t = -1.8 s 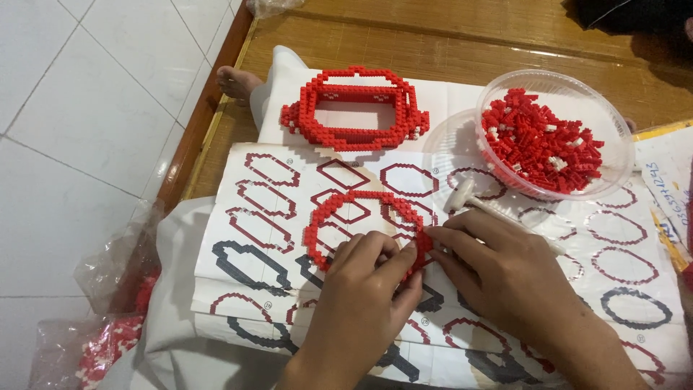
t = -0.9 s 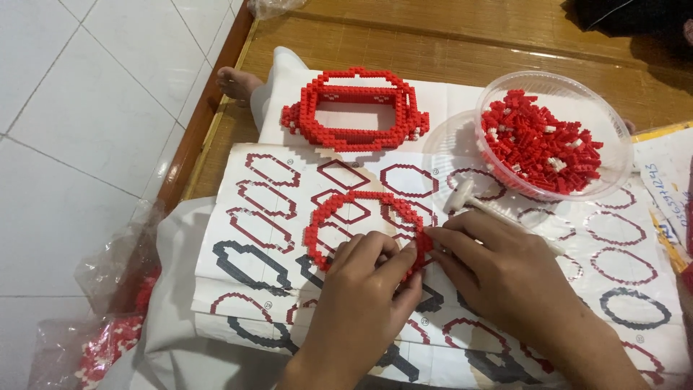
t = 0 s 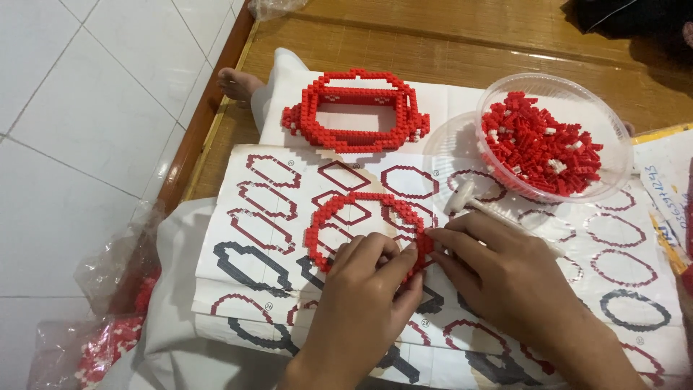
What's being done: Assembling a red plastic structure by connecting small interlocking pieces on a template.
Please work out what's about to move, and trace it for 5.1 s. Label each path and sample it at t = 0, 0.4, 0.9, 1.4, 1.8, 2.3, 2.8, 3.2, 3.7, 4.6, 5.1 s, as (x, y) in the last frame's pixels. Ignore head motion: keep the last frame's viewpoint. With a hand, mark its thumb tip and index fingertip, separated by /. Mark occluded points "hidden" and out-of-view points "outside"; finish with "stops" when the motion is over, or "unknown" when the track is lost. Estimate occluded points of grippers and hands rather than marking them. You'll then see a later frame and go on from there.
small red brick: hidden hidden (557, 137) (494, 229) (443, 251) (428, 247) (422, 248) stops
left hand: (417, 272)/(417, 252) (418, 271)/(419, 255) (417, 272)/(419, 254) (417, 274)/(413, 259) (411, 271)/(408, 259) (415, 271)/(405, 261) (413, 270)/(407, 259) (413, 271)/(407, 260) (412, 270)/(403, 265) (411, 269)/(403, 265) (411, 272)/(406, 260)
right hand: (438, 251)/(431, 235) (557, 163)/(558, 141) (534, 147)/(528, 137) (499, 246)/(493, 228) (447, 270)/(445, 262) (433, 261)/(421, 240) (432, 258)/(424, 241) (431, 255)/(426, 237) stops

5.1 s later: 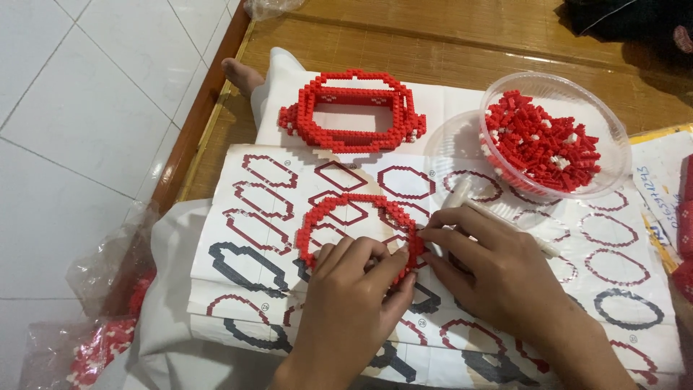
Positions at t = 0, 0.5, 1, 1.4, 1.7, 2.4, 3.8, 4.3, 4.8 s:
red brick ring: (358, 241) (358, 242) (357, 242) (356, 245) (355, 247) (355, 245) (390, 205) (384, 211) (394, 217)
small red brick: hidden hidden hidden hidden hidden hidden hidden (548, 134) (487, 237)
left hand: (409, 273)/(404, 260) (411, 276)/(415, 236) (404, 283)/(417, 255) (397, 284)/(403, 267) (411, 278)/(406, 266) (397, 272)/(415, 238) (416, 213)/(423, 185) (364, 200)/(372, 175) (365, 253)/(364, 248)
right hand: (429, 252)/(423, 239) (431, 253)/(425, 237) (427, 251)/(427, 240) (424, 253)/(426, 242) (431, 264)/(416, 237) (453, 259)/(440, 243) (536, 152)/(516, 142) (566, 140)/(549, 133) (506, 248)/(485, 236)

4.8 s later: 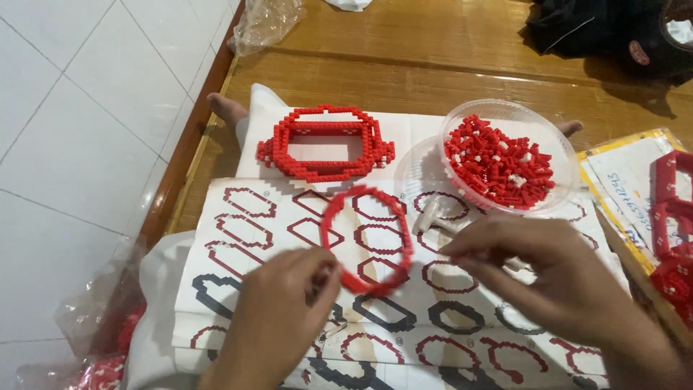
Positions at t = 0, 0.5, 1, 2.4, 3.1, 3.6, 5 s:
red brick ring: (366, 239) (395, 276) (408, 275) (403, 255) stops
small red brick: (445, 256) (377, 267) (370, 268) (367, 261) hidden hidden hidden
left hand: (340, 276)/(340, 270) (355, 297)/(349, 263) (375, 295)/(356, 275) (397, 288)/(355, 287) (390, 290)/(358, 262) (391, 287)/(354, 288) (390, 288)/(358, 273)
right hand: (462, 264)/(444, 254) (383, 278)/(379, 267) (382, 269)/(375, 265) (374, 262)/(367, 258) (382, 262)/(383, 266) (399, 266)/(398, 273) (385, 257)/(380, 261)

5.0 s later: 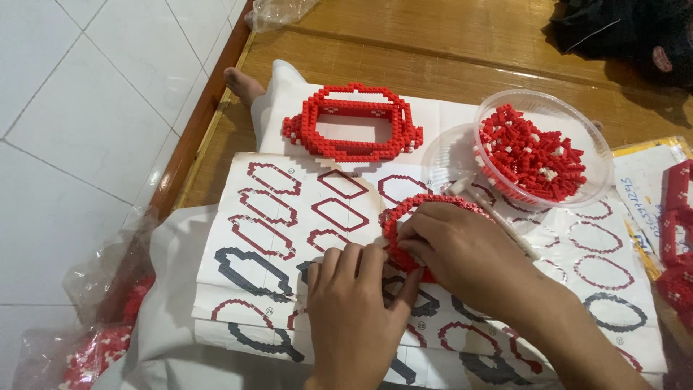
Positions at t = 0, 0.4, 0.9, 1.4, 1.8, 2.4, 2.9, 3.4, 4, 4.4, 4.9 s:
small white plastic hammer: (493, 213) (493, 213) (493, 213) (493, 213) (493, 213) (493, 213) (493, 213) (493, 213) (512, 220) (473, 246) (468, 242)
left hand: (417, 272)/(385, 255) (418, 271)/(383, 266) (418, 270)/(381, 271) (421, 267)/(379, 271) (422, 266)/(378, 270) (420, 267)/(378, 277) (419, 272)/(382, 272) (408, 276)/(378, 257) (410, 266)/(389, 218) stops
right hand: (413, 241)/(405, 245) (418, 244)/(417, 256) (427, 249)/(421, 254) (431, 246)/(419, 243) (431, 244)/(419, 241) (424, 245)/(414, 241) (410, 244)/(412, 252) (544, 244)/(553, 220) (524, 236)/(516, 210) (501, 265)/(469, 234) (500, 258)/(464, 238)

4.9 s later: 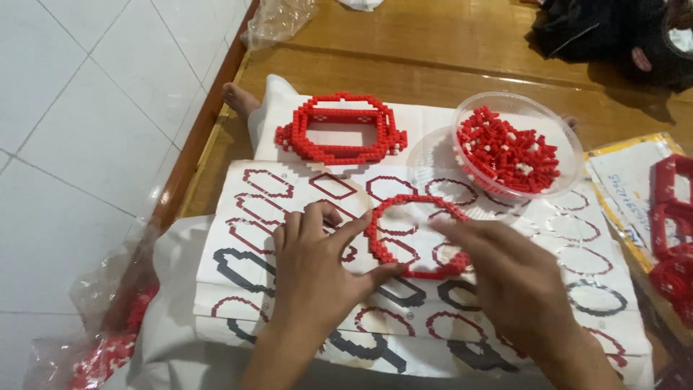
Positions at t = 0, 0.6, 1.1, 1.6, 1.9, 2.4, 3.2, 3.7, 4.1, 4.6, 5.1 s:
small white plastic hammer: (433, 224) (412, 216) (412, 214) (432, 194) (438, 203) (478, 197) (504, 260) (487, 277) (512, 260) (503, 264) (526, 249)
left hand: (403, 265)/(370, 215) (401, 265)/(353, 218) (392, 266)/(373, 222) (390, 268)/(373, 227) (405, 266)/(381, 225) (397, 266)/(380, 223) (392, 267)/(376, 225) (391, 268)/(378, 230) (427, 284)/(410, 224) (431, 284)/(409, 217) (424, 293)/(414, 213)
right hand: (474, 245)/(439, 226) (449, 248)/(413, 214) (449, 241)/(411, 212) (458, 223)/(440, 197) (478, 247)/(442, 201) (504, 230)/(484, 200) (538, 294)/(517, 266) (519, 308)/(500, 285) (541, 296)/(524, 269) (534, 299)/(514, 267) (549, 281)/(540, 255)

